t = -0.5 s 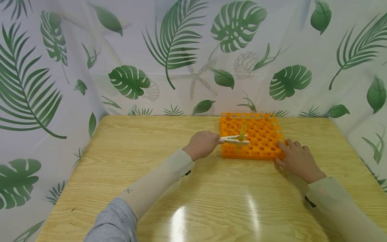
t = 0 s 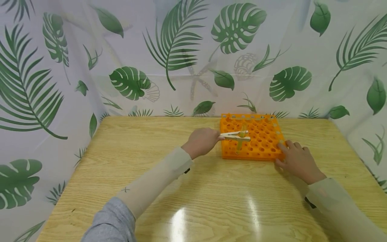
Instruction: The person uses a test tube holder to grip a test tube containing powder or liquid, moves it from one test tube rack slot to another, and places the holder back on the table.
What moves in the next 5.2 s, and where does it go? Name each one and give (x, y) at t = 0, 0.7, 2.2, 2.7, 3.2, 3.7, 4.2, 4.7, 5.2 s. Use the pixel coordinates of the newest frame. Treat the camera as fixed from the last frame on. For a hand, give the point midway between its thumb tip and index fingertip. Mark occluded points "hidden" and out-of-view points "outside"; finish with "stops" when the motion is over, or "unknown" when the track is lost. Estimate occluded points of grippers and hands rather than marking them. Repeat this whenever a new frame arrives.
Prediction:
white wooden test tube holder: (229, 136) (229, 128) (219, 120) (207, 122) (198, 126) (192, 131) (187, 135) (183, 137) (179, 139)
left hand: (223, 140) (224, 133) (215, 126) (206, 129) (200, 132) (194, 136) (192, 137) (190, 137) (189, 139)

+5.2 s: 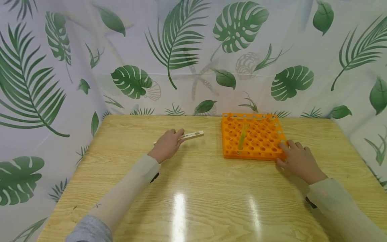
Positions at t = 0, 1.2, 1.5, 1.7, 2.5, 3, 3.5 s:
white wooden test tube holder: (180, 138) (175, 143) (175, 144) stops
left hand: (190, 138) (186, 143) (186, 143) (186, 144) (185, 146) (185, 146) (188, 143)

